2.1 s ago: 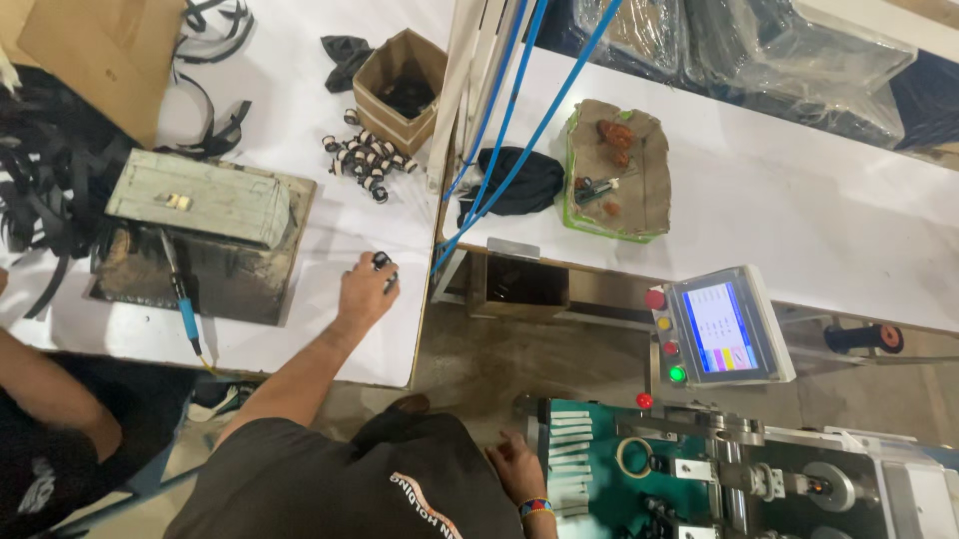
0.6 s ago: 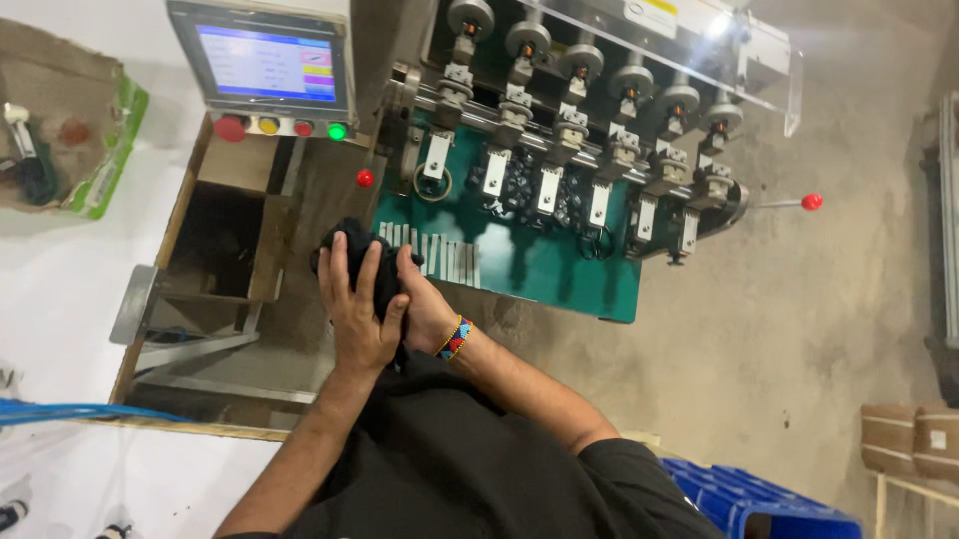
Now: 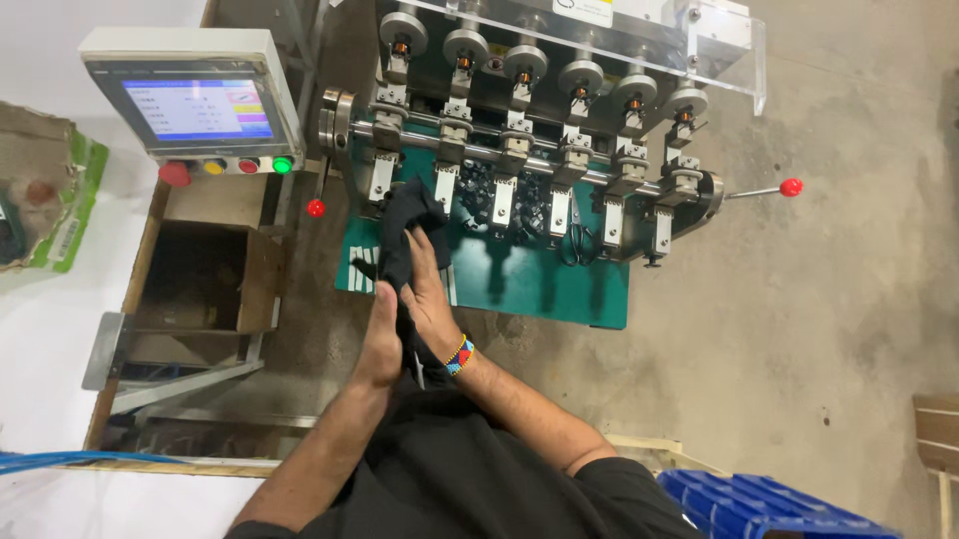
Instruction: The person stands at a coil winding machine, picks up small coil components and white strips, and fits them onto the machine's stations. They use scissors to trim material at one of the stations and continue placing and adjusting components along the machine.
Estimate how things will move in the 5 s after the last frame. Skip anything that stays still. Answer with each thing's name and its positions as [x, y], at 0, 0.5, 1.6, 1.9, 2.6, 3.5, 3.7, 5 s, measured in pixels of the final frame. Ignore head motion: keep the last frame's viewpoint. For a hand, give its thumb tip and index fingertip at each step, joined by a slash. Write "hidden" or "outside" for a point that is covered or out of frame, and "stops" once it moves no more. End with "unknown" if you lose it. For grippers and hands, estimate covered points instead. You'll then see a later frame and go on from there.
black cloth: [405, 247] [392, 277] outside stops
green-handled utility knife: [6, 232] [6, 232] [6, 232] [6, 232] [7, 198] outside outside outside
left hand: [368, 286]/[396, 249] [427, 304]/[415, 286] outside [16, 220]/outside outside outside outside outside
right hand: [391, 280]/[405, 229] [415, 247]/[400, 255] [194, 301]/[191, 291] [110, 260]/[110, 251] [37, 227]/[27, 182] outside outside outside/[27, 174]

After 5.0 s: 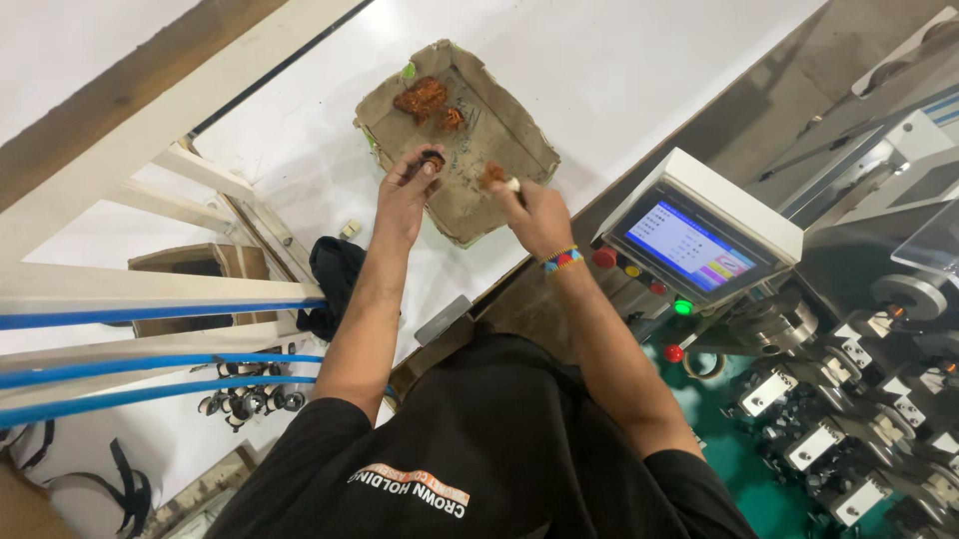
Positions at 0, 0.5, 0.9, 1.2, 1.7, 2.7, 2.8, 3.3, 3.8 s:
green-handled utility knife: [515, 190] [490, 204] [497, 211] [498, 223] [507, 228] [505, 231] [503, 235] [514, 176] [517, 262]
black bobbin with copper winding: [429, 162] [461, 190] [472, 197] [470, 205] [478, 209] [486, 215] [481, 219] [417, 196] [490, 243]
left hand: [432, 166]/[431, 147] [450, 197]/[461, 171] [463, 209]/[465, 179] [462, 212]/[469, 186] [471, 218]/[475, 190] [476, 225]/[482, 208] [473, 233]/[481, 216] [435, 204]/[424, 179] [494, 260]/[485, 228]
right hand: [497, 191]/[511, 211] [482, 208]/[495, 202] [489, 214]/[505, 206] [486, 224]/[502, 222] [473, 233]/[509, 233] [486, 232]/[497, 243] [483, 233]/[498, 259] [490, 201]/[521, 175] [494, 255]/[491, 241]

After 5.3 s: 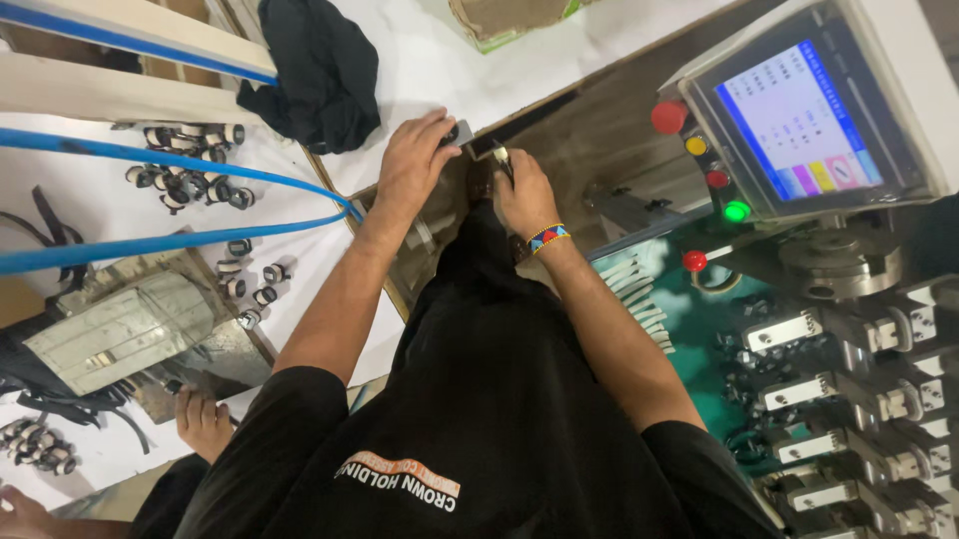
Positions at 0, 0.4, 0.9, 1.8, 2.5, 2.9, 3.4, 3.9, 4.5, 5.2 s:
green-handled utility knife: [503, 162] [469, 162] [462, 162] [458, 158] [450, 154] [458, 162] [451, 159] stops
left hand: [459, 151]/[450, 119] [446, 155]/[446, 139] [439, 151]/[439, 139] stops
right hand: [497, 170]/[504, 152] [467, 167]/[476, 163] [462, 169]/[471, 165] [457, 165]/[465, 158] [457, 167]/[464, 160] [456, 171]/[468, 166] [450, 171]/[462, 163] [451, 164]/[461, 161] stops

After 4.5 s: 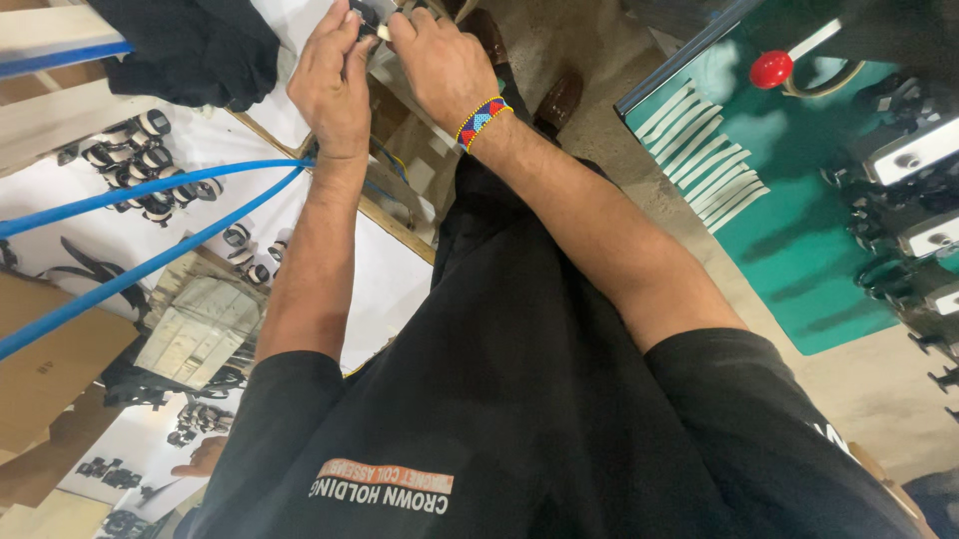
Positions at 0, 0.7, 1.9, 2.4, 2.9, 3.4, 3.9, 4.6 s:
green-handled utility knife: [385, 33] [385, 33] [474, 32] outside outside outside outside outside
black bobbin with copper winding: [364, 19] [364, 17] [345, 8] outside outside outside outside outside
left hand: [363, 38]/[354, 20] [363, 37]/[353, 19] [350, 18]/outside outside outside outside outside outside
right hand: [395, 46]/[404, 35] [391, 44]/[404, 36] [475, 49]/[493, 41] outside outside outside outside outside

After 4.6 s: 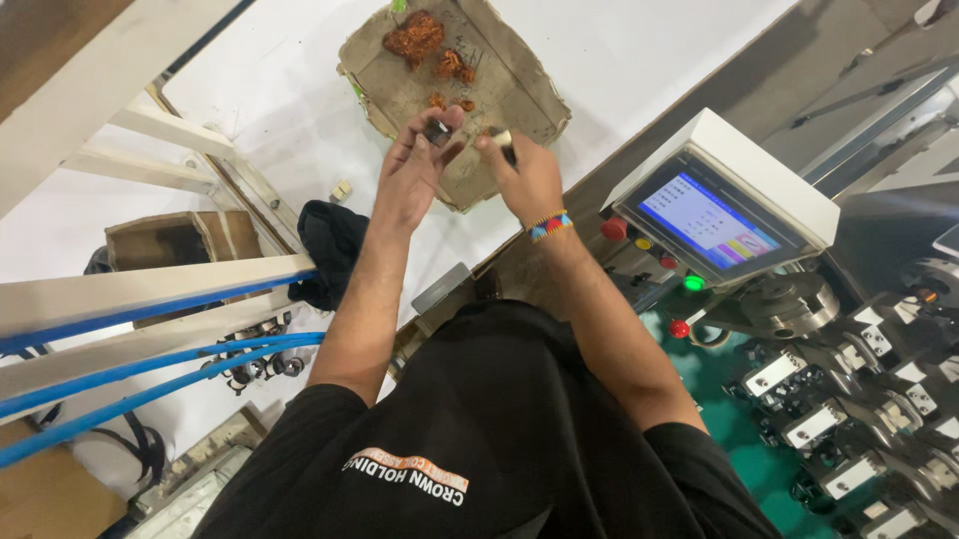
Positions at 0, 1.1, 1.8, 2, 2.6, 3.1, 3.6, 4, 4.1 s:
shallow cardboard tray with green edges: [453, 93] [453, 93] [453, 93] [453, 93] [453, 93] [453, 132] [451, 140] stops
green-handled utility knife: [505, 145] [404, 221] [357, 189] stops
black bobbin with copper winding: [437, 132] [365, 197] [611, 383] [626, 424] [681, 475] hidden hidden hidden hidden
clump of copper wire scrap: [415, 36] [415, 36] [415, 36] [415, 36] [415, 36] [415, 36] [433, 105] [459, 103] [485, 122]
left hand: [420, 137]/[438, 114] [367, 196]/[356, 181] [629, 411]/[627, 375] [579, 276]/[557, 269] [506, 237]/[459, 217] [509, 163]/[491, 92] [495, 117]/[464, 92] [475, 101]/[463, 89] [502, 126]/[495, 102]
right hand: [480, 143]/[502, 158] [409, 233]/[396, 200] [623, 374]/[596, 366] [627, 413]/[619, 412] [687, 457]/[676, 451] [659, 443]/[656, 438] [637, 449]/[639, 441] [623, 459]/[628, 450] [620, 460]/[627, 451]

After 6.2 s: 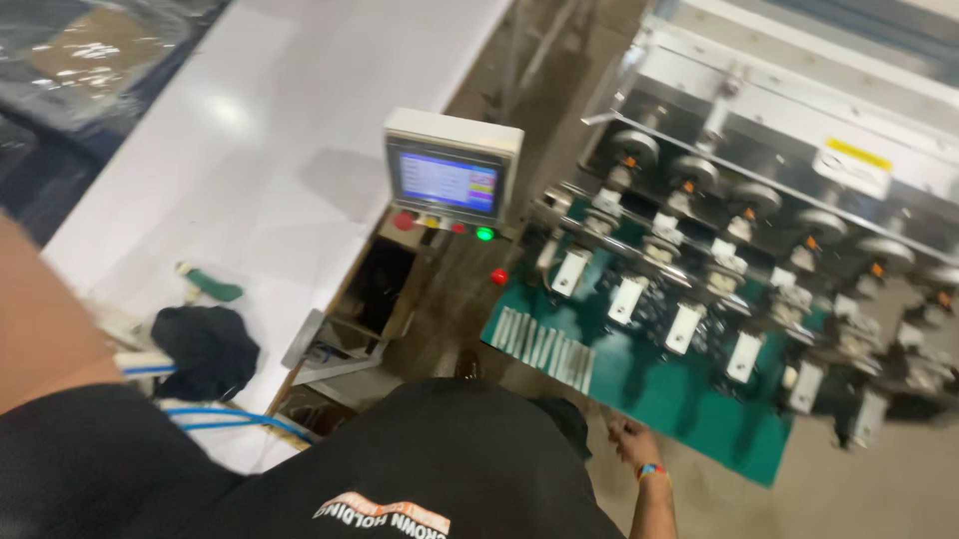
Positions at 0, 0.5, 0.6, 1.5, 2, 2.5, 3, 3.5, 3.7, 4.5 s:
roll of tape: [562, 282] [562, 282] [562, 282] [562, 282] [562, 282] [562, 282] [562, 282] [562, 282] [562, 282] [640, 426]
rotating steel shaft with six coil holders: [719, 284] [719, 284] [719, 284] [719, 284] [704, 311] [682, 310] [708, 304] stops
left hand: [162, 49]/[119, 26] [430, 233]/[414, 232] [451, 258]/[432, 258] [494, 253]/[491, 269] [475, 239]/[487, 254] [460, 250]/[484, 262] [534, 423]/[513, 448] [483, 394]/[480, 390] [501, 368]/[499, 365] [637, 428]/[635, 412]
right hand: [604, 414]/[603, 422] [708, 364]/[723, 362] [714, 358]/[734, 346] outside [917, 447]/[888, 451] [891, 416]/[890, 414] [678, 379]/[682, 366] [596, 347]/[594, 329] [578, 298]/[572, 283] [637, 440]/[642, 437]

